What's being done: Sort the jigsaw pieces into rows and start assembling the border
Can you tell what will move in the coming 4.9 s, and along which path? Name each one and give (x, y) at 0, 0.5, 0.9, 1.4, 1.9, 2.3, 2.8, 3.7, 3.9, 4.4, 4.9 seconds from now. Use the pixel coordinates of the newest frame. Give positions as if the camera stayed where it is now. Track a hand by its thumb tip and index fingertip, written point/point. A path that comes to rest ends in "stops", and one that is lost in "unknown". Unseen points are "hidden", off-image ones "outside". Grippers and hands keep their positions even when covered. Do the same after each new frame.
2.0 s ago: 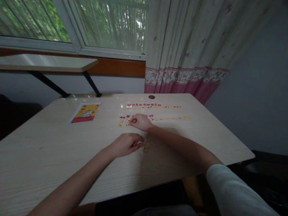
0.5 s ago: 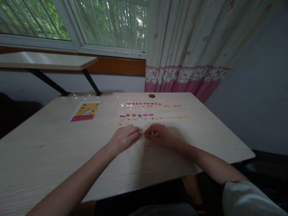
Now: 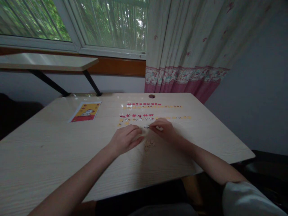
black and white jigsaw piece: (147, 127) (147, 125) (136, 123) stops
yellow jigsaw piece: hidden hidden hidden hidden (148, 143) (147, 134) (154, 124) (143, 124) stops
yellow jigsaw edge piece: hidden hidden hidden hidden hidden hidden hidden hidden hidden (147, 142) (147, 135)
left hand: (141, 137)/(140, 134) (145, 149)/(146, 144) (144, 148)/(145, 146) (147, 152)/(146, 147) (144, 147)/(146, 146) (144, 135)/(143, 140) (145, 140)/(146, 140) (145, 144)/(147, 144) (145, 144)/(147, 143) (145, 144)/(146, 144) (143, 138)/(143, 140)
right hand: (151, 128)/(151, 129) (150, 125)/(150, 125) (138, 124)/(138, 124) (151, 133)/(149, 135) (151, 147)/(150, 146) (150, 135)/(150, 134) (157, 125)/(156, 124) (146, 124)/(146, 124) (146, 124)/(146, 124) (152, 134)/(150, 134) (151, 135)/(148, 135)

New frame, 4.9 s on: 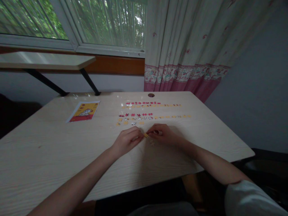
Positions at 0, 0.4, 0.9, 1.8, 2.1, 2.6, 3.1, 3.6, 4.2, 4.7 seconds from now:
yellow jigsaw edge piece: (146, 135) (147, 130) (146, 129) (156, 118) (159, 112) (186, 106) stops
yellow jigsaw piece with red tip: hidden hidden hidden hidden hidden hidden hidden (148, 141) (149, 134) (161, 116)
left hand: (142, 137)/(142, 139) (142, 133)/(143, 132) (143, 130)/(143, 131) (144, 136)/(145, 136) (145, 141)/(148, 139) (147, 145)/(151, 143) (147, 145)/(149, 141) (147, 144)/(146, 144) (145, 135)/(146, 137) (143, 135)/(143, 138)
right hand: (150, 135)/(147, 135) (151, 131)/(150, 131) (151, 130)/(150, 129) (160, 119)/(158, 118) (164, 112)/(162, 112) (188, 106)/(187, 106) (183, 105)/(182, 104) (152, 148)/(152, 142) (153, 134)/(153, 134) (164, 119)/(163, 119)

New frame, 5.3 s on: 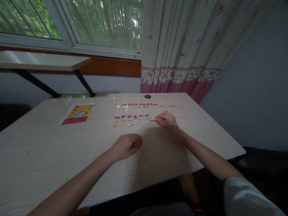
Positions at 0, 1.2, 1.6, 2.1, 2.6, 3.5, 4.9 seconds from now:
puzzle reference picture card: (77, 113) (77, 113) (77, 113) (82, 116) (98, 121) (99, 121) (101, 120)
yellow jigsaw piece with red tip: (153, 119) (146, 124) stops
left hand: (141, 143)/(140, 146) (138, 141)/(138, 141) (119, 123)/(119, 120) (94, 125)/(90, 122) (110, 136)/(106, 127) (109, 139)/(104, 129) (93, 118)/(94, 114)
right hand: (156, 119)/(155, 119) (150, 131)/(147, 127) (151, 130)/(147, 125) (150, 130)/(147, 126) (150, 130)/(147, 126) (149, 141)/(145, 138) (148, 141)/(145, 138)

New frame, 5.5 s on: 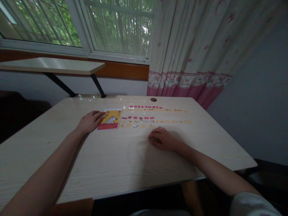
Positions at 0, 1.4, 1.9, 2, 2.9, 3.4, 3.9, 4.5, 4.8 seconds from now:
yellow edge piece with dark red mark: (147, 109) (147, 109) (145, 109) (145, 109) (145, 131) (141, 132) (142, 133) (142, 132) (139, 133)
left hand: (103, 117)/(105, 113) (102, 116)/(103, 112) (103, 116)/(103, 112) (103, 116)/(103, 112) (142, 137)/(143, 138) (140, 133)/(140, 136) (140, 134)/(139, 137) (140, 134)/(141, 131) (137, 136)/(139, 133)
right hand: (152, 143)/(149, 139) (147, 110)/(145, 109) (148, 111)/(146, 111) (148, 111)/(146, 111) (145, 132)/(147, 131) (145, 134)/(144, 132) stops

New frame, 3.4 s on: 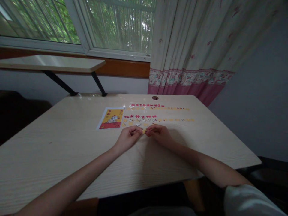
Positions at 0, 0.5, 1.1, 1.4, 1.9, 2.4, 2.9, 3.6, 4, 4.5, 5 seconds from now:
yellow edge piece with dark red mark: (144, 131) (144, 132) (145, 130) (142, 132) (137, 132) stops
yellow edge piece with dark red mark: hidden hidden hidden hidden (180, 108) (180, 108) (180, 108) (180, 108) (180, 108) (179, 108) (173, 111)
left hand: (143, 132)/(143, 135) (143, 133)/(142, 136) (143, 133)/(143, 130) (140, 135)/(141, 132) (134, 134)/(136, 130) (135, 132)/(138, 131) (136, 132)/(138, 131) (136, 132)/(137, 131) (135, 131)/(137, 130) (135, 130)/(136, 131) (140, 136)/(143, 136)
right hand: (147, 133)/(146, 130) (148, 133)/(145, 130) (149, 132)/(146, 129) (149, 133)/(147, 130) (151, 133)/(149, 133) (150, 134)/(148, 135) (150, 134)/(148, 135) (156, 126)/(154, 127) (183, 108)/(181, 107) (181, 110)/(179, 109) (175, 113)/(174, 114)

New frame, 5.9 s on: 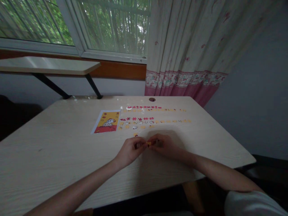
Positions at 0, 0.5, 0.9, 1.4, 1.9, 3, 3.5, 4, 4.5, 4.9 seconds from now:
yellow edge piece with dark red mark: (149, 143) (154, 134) stops
left hand: (147, 144)/(146, 148) (134, 135)/(136, 134) (133, 136)/(134, 133) (134, 136)/(134, 134) (134, 135)/(134, 132) (108, 121)/(105, 115) stops
right hand: (150, 147)/(149, 143) (156, 136)/(155, 133) (157, 134)/(156, 132) stops

